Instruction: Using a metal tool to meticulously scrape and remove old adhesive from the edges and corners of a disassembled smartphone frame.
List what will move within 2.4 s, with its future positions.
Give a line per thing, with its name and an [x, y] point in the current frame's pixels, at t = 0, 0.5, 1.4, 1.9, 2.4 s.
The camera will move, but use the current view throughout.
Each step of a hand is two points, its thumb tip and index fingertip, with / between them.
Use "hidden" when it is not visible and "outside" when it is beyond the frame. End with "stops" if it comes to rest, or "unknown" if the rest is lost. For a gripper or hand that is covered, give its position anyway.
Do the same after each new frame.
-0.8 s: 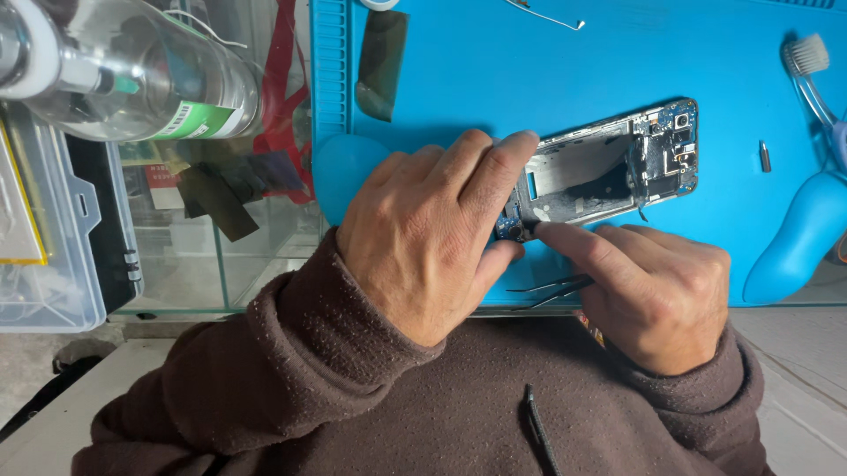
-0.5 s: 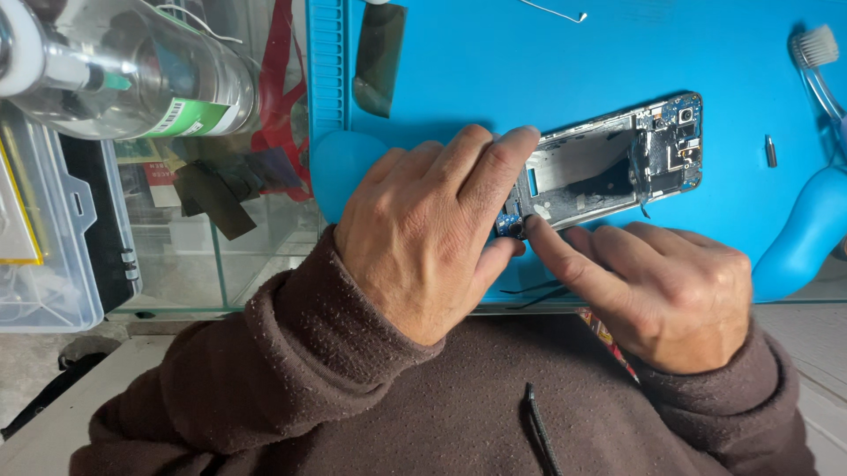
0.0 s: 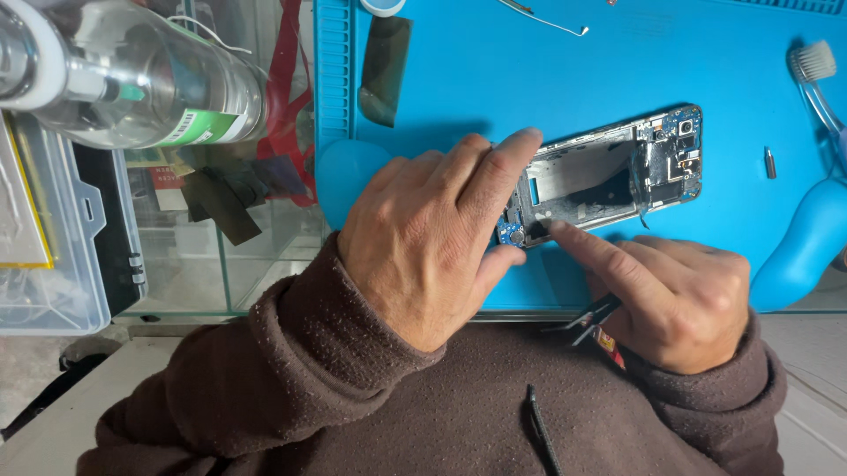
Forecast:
metal tweezers: [592, 317] [579, 283] [591, 213] [577, 191] [568, 187]
disassembled smartphone frame: [598, 177] [605, 175] [621, 168] stops
left hand: [524, 267]/[534, 145] [525, 265]/[527, 121] [530, 262]/[535, 127] stops
right hand: [608, 250]/[564, 229] [562, 257]/[588, 244] [604, 229]/[610, 220] [603, 202]/[605, 201] [585, 193]/[590, 197]

